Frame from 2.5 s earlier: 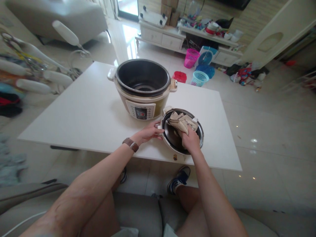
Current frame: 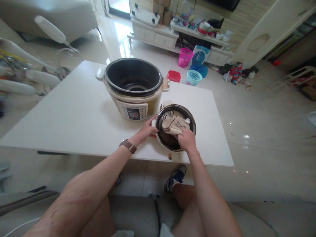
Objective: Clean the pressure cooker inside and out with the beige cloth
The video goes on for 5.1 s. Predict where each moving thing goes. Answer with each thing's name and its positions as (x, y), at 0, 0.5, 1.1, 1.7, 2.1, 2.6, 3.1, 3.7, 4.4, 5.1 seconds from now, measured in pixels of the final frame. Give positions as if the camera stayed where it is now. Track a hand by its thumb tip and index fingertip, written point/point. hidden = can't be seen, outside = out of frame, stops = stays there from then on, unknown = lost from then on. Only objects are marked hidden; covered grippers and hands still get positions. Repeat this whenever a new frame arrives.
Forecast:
beige patterned cloth: (174, 124) (197, 115) (183, 129) (173, 130) (198, 121) (178, 120) (179, 121) (175, 133) (171, 133) (171, 128)
left hand: (158, 131)/(158, 114) (158, 132)/(159, 115) (161, 132)/(161, 114) (161, 124)/(161, 116) (162, 124)/(161, 115) (162, 122)/(160, 115) (163, 125)/(162, 116) (160, 119)/(160, 115) stops
right hand: (178, 132)/(174, 127) (191, 127)/(193, 115) (181, 136)/(178, 134) (177, 129)/(175, 127) (196, 125)/(197, 120) (174, 127)/(173, 121) (178, 126)/(178, 121) (180, 132)/(175, 129) (173, 136)/(170, 137) (173, 130)/(173, 126)

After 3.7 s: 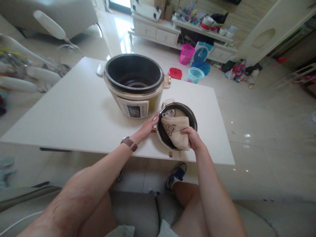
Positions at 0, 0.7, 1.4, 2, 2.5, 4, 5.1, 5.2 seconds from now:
beige patterned cloth: (176, 131) (173, 131) (172, 127) (206, 117) (179, 123) (194, 120) (181, 118) (172, 120)
round pressure cooker lid: (177, 125) (178, 126) (178, 127) (175, 126) (178, 126) (173, 125) (175, 141) (175, 141)
left hand: (161, 117)/(161, 113) (162, 118)/(162, 114) (163, 117)/(163, 114) (162, 118)/(162, 114) (161, 118)/(160, 115) (159, 121)/(158, 120) (164, 118)/(170, 115) (163, 114)/(169, 114)
right hand: (182, 131)/(177, 128) (174, 134)/(172, 135) (174, 128)/(174, 124) (202, 123)/(204, 118) (179, 127)/(177, 124) (201, 124)/(199, 118) (196, 122)/(193, 117) (206, 121)/(201, 120)

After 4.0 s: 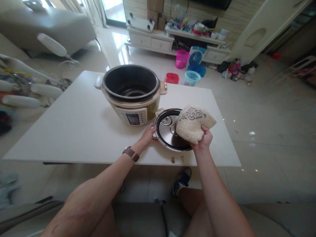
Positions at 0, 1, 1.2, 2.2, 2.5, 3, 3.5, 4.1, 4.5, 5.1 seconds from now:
beige patterned cloth: (194, 123) (180, 123) (171, 125) (177, 131) (177, 131) (171, 117) (184, 129) (170, 122) (169, 123) (178, 135)
round pressure cooker lid: (173, 130) (176, 146) (176, 146) (177, 133) stops
left hand: (159, 127)/(157, 126) (162, 123)/(169, 120) (161, 120)/(167, 118) (173, 141)/(180, 136) (178, 140)/(181, 137) (175, 124)/(174, 119) (186, 142)/(193, 136) (169, 125)/(169, 122) (173, 134)/(179, 130) (182, 149)/(186, 148)
right hand: (201, 126)/(199, 120) (195, 125)/(191, 120) (206, 124)/(200, 123) unknown

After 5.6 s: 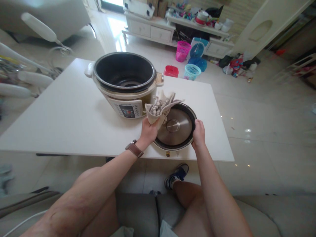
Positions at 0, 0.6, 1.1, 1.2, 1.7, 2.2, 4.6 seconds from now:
beige patterned cloth: (159, 110) (173, 128) (158, 109) (167, 109) (177, 125) (161, 111) (168, 118)
left hand: (162, 116)/(163, 114) (172, 141)/(177, 137) (164, 113)/(164, 110) (170, 117)/(170, 112) (181, 136)/(185, 135) (157, 108)/(160, 106) (164, 112)/(164, 111)

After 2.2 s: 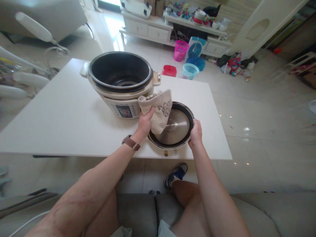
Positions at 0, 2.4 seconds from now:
beige patterned cloth: (158, 111) (165, 117)
left hand: (154, 107)/(157, 105) (161, 111)/(161, 111)

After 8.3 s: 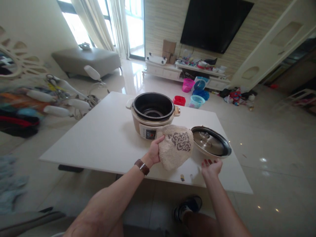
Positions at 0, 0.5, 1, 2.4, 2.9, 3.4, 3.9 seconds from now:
beige patterned cloth: (175, 146) (154, 155) (153, 159) (150, 152) (150, 151) (144, 147) hidden
gold inner pot with black lining: (154, 107) (154, 107) (152, 106) (152, 99) (151, 97) (169, 79) (177, 170)
left hand: (165, 137)/(174, 138) (154, 142)/(160, 142) (157, 150)/(160, 148) (153, 144)/(155, 141) (152, 145)/(155, 142) (147, 139)/(149, 139) unknown
right hand: (216, 158)/(214, 159) (173, 130)/(175, 129) (158, 127)/(159, 117) (146, 103)/(149, 105) (146, 105)/(149, 106) (171, 63)/(182, 68) (180, 158)/(190, 163)

